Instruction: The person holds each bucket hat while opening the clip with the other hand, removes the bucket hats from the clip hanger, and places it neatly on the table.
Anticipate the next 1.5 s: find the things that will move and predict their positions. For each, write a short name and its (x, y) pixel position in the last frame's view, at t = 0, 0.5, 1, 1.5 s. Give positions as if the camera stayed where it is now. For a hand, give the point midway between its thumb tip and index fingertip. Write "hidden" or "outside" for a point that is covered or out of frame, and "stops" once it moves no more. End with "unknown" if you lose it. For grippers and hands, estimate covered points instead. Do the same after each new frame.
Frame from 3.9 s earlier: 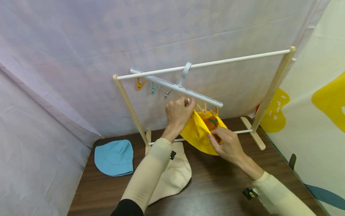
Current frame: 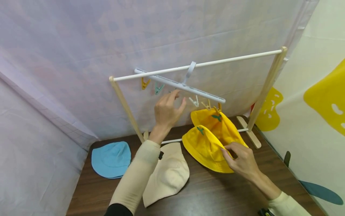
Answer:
left hand: (187, 95) (179, 91) (181, 88) (183, 86)

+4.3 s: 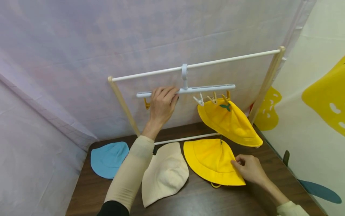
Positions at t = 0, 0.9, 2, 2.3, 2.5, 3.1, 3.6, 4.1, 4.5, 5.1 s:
right hand: (235, 161) (233, 160) (233, 161) (231, 156) (230, 155) (226, 155) (220, 154) (219, 148) (223, 142) (235, 127)

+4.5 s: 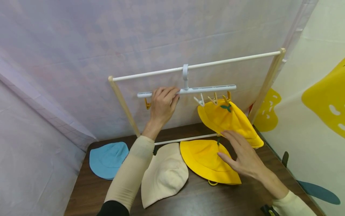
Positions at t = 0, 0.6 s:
right hand: (224, 143) (237, 128)

